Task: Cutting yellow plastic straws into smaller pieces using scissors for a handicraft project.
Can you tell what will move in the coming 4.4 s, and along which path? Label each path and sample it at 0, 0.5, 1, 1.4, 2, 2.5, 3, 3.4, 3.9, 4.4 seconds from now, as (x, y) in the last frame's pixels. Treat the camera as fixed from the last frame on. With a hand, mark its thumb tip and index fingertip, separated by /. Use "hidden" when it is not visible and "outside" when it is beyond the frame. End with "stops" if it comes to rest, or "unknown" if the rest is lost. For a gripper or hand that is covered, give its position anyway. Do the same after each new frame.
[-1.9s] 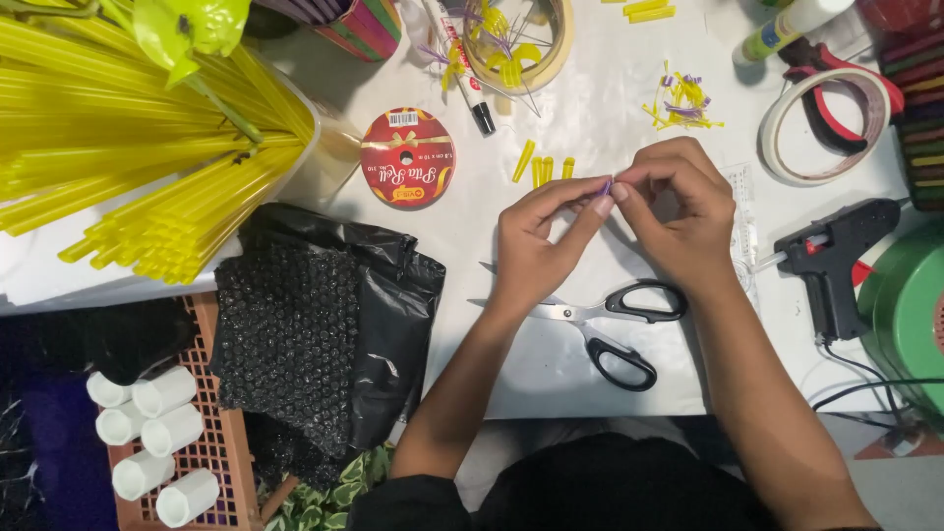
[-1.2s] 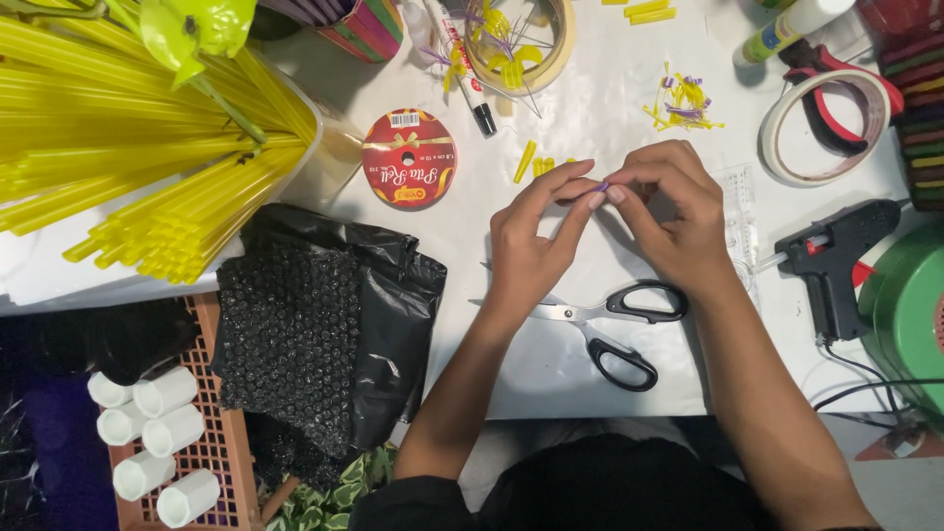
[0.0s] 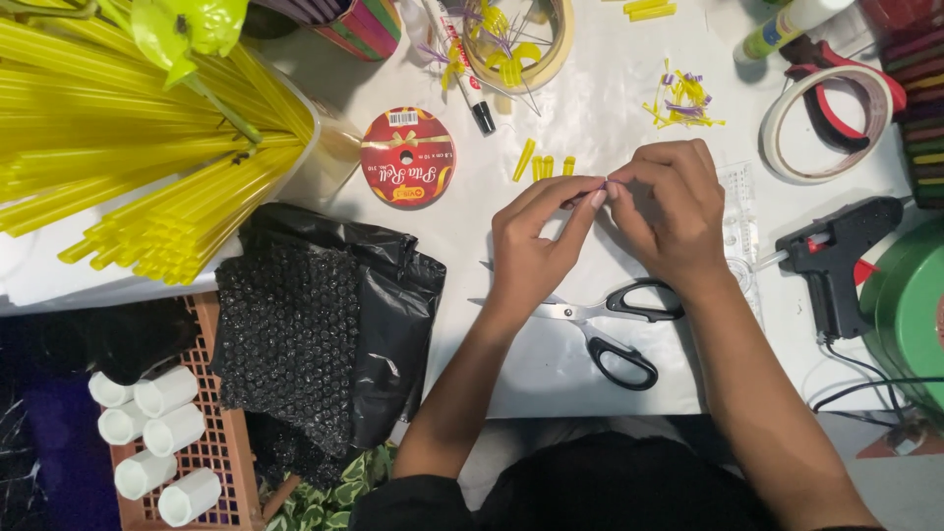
left hand: (598, 193)/(603, 180) (592, 191)/(596, 168) (587, 193)/(595, 165) (598, 194)/(602, 181) (595, 204)/(604, 201) (595, 200)/(605, 195) (606, 204)/(616, 197) (596, 200)/(608, 192) (594, 196)/(605, 186) (589, 197)/(600, 189)
right hand: (613, 173)/(616, 174) (608, 190)/(600, 189) (606, 181)/(603, 176) (611, 180)/(606, 183) (602, 196)/(600, 206) (598, 196)/(603, 213) (606, 199)/(624, 228) (601, 189)/(608, 197) (609, 190)/(607, 197) (605, 192)/(602, 192)

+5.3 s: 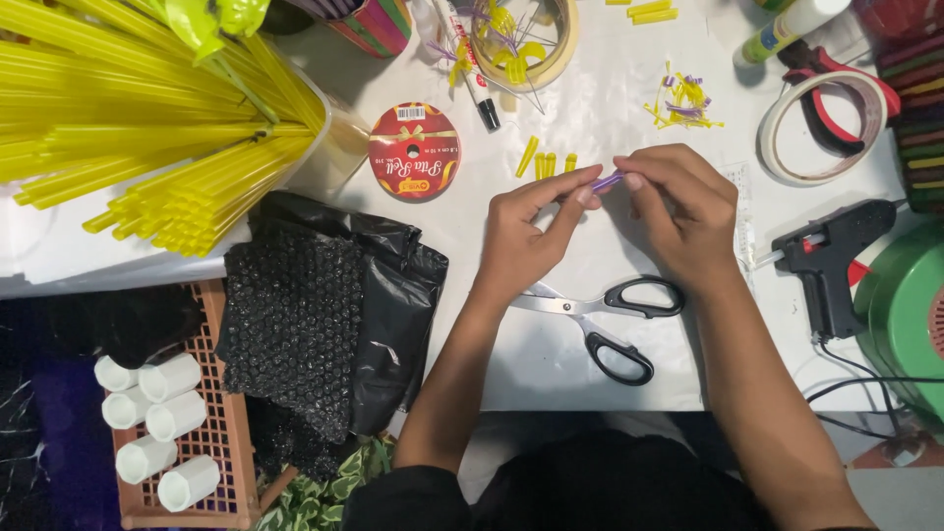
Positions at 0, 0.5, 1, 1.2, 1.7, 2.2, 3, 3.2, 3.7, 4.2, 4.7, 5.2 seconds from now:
short purple straw piece: (606, 181) (596, 184) (584, 179) (588, 180) (590, 177) (590, 178) (591, 178) (591, 179) (619, 169) (607, 122) stops
short yellow straw piece: (569, 164) (569, 164) (569, 164) (569, 164) (569, 164) (569, 164) (569, 164) (569, 164) (569, 164) (569, 164) (591, 172) (617, 204)
left hand: (583, 196)/(600, 173) (546, 185)/(569, 151) (563, 192)/(570, 158) (577, 194)/(575, 159) (581, 182)/(582, 135) (581, 180)/(583, 134) (581, 179)/(581, 134) (582, 179)/(583, 134) (582, 189)/(582, 145) (526, 166)/(530, 127) (583, 185)/(584, 170) (615, 219)/(620, 201)
right hand: (632, 172)/(618, 159) (613, 165)/(600, 151) (592, 162)/(586, 157) (593, 159)/(588, 154) (604, 158)/(591, 153) (606, 158)/(592, 154) (603, 161)/(587, 151) (603, 161)/(587, 151) (624, 139)/(623, 131) (588, 155)/(588, 140) (612, 166)/(613, 171) (632, 194)/(633, 199)

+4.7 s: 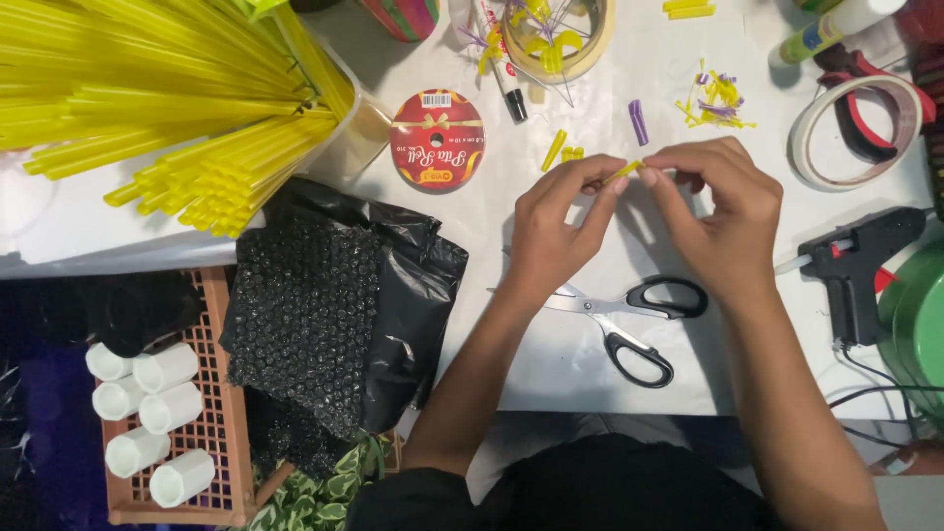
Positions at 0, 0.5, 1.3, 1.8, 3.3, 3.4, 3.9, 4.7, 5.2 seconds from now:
short yellow straw piece: (628, 170) (657, 204) (653, 202) (646, 192) (637, 192) (638, 192) (651, 206) stops
black-handled scissors: (599, 308) (599, 308) (599, 308) (599, 308) (663, 319) (660, 311) (675, 311) (679, 318) (679, 321)
left hand: (618, 182)/(619, 167) (652, 218)/(657, 200) (640, 222)/(644, 217) (635, 207)/(635, 217) (632, 217)/(631, 237) (634, 217)/(635, 235) (652, 232)/(651, 243) stops
right hand: (648, 165)/(649, 169) (669, 194)/(670, 199) (660, 181)/(659, 187) (649, 182)/(650, 181) (654, 382)/(630, 380) (656, 366)/(625, 378) (669, 369)/(630, 373) (669, 366)/(636, 380) (669, 367)/(637, 381)

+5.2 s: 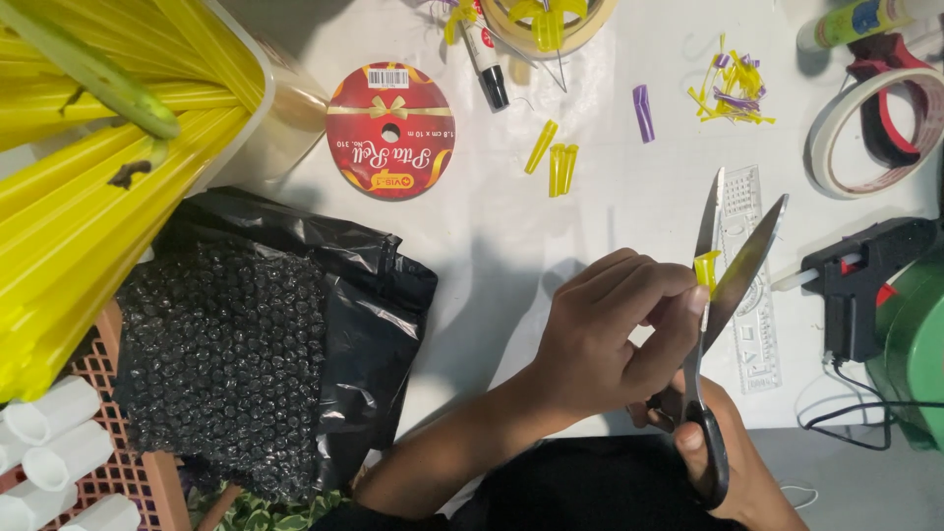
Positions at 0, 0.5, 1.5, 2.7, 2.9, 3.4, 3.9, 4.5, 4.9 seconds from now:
short yellow straw piece: (706, 273) (705, 269) (711, 280) (710, 292) (709, 291) (697, 283) (690, 294) (699, 303) (699, 305)
left hand: (693, 293)/(687, 307) (692, 293)/(689, 301) (691, 299)/(687, 317) (685, 308)/(671, 327) (684, 307)/(673, 326) (690, 302)/(673, 309) (680, 284)/(671, 296) (682, 293)/(676, 308) (683, 293)/(674, 312)
right hand: (687, 425)/(635, 413) (682, 413)/(639, 416) (694, 418)/(652, 412) (705, 417)/(667, 407) (703, 419)/(666, 406) (696, 417)/(661, 410) (693, 418)/(657, 407) (700, 419)/(666, 413) (701, 422)/(672, 414)

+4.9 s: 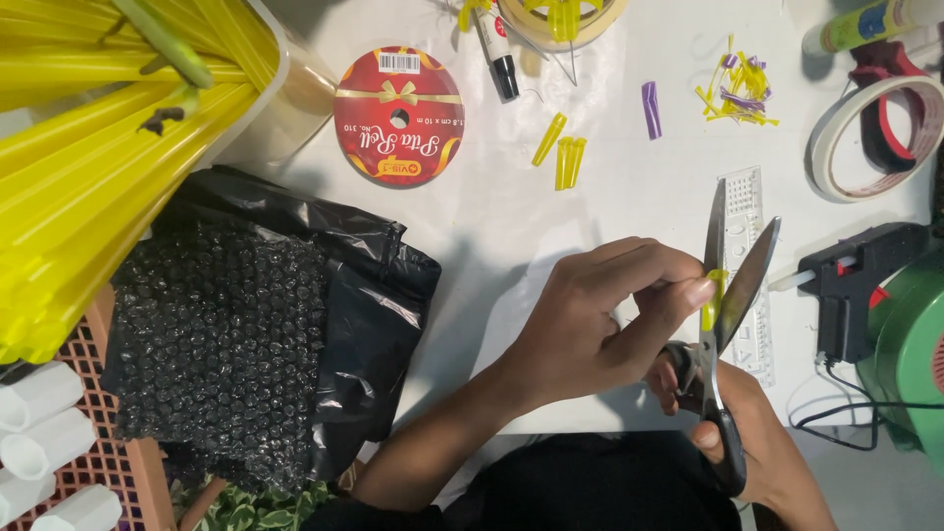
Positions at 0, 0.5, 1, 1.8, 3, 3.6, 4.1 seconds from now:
short yellow straw piece: (712, 298) (709, 307) (693, 314) (709, 285) (696, 298) (691, 301) (685, 305)
left hand: (697, 285)/(686, 305) (697, 293)/(680, 314) (686, 303)/(665, 319) (690, 282)/(683, 299) (680, 293)/(671, 313) (675, 297)/(658, 314) (669, 299)/(646, 321)
right hand: (704, 418)/(671, 411) (705, 423)/(673, 409) (709, 424)/(679, 407) (699, 407)/(671, 399) (714, 413)/(687, 403) (716, 412)/(696, 406) (718, 414)/(703, 409)

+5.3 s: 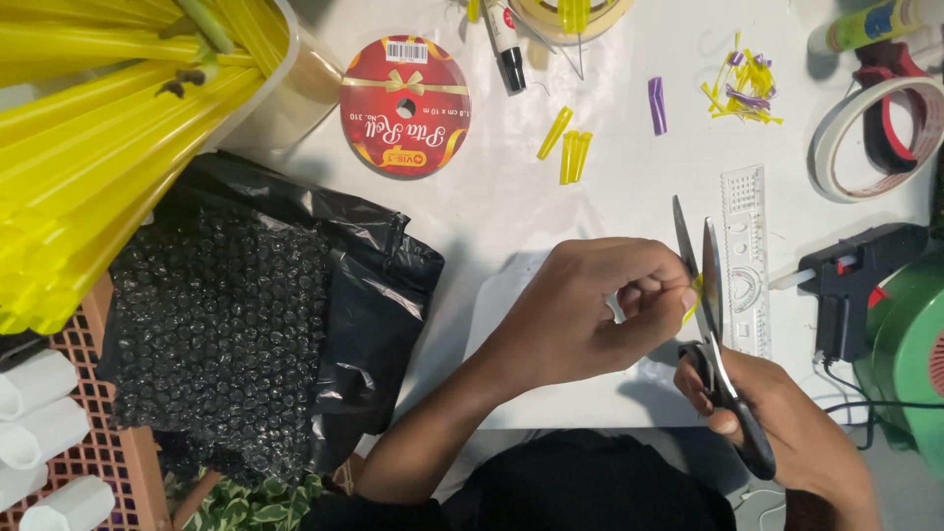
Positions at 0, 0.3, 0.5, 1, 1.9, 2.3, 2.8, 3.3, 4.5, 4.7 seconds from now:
short yellow straw piece: (693, 298) (693, 298) (693, 298) (685, 286) (698, 318) (704, 309) (706, 313) (706, 323) stops
black-handled scissors: (711, 354) (711, 354) (711, 355) (751, 371) (848, 307) (733, 375) (706, 382) stops
left hand: (677, 295)/(664, 314) (679, 296)/(665, 314) (678, 295)/(667, 314) (670, 281)/(669, 299) (687, 317)/(681, 326) (676, 304)/(672, 325) (684, 311)/(666, 331) (679, 318)/(667, 338) (683, 320)/(680, 340) (683, 321)/(677, 338)
right hand: (719, 410)/(711, 411) (720, 410)/(710, 410) (720, 412)/(709, 410) (794, 474)/(703, 422) (707, 311)/(757, 321) (740, 446)/(693, 421) (717, 455)/(687, 449) (725, 456)/(673, 437) (726, 456)/(675, 429) (719, 445)/(679, 428)

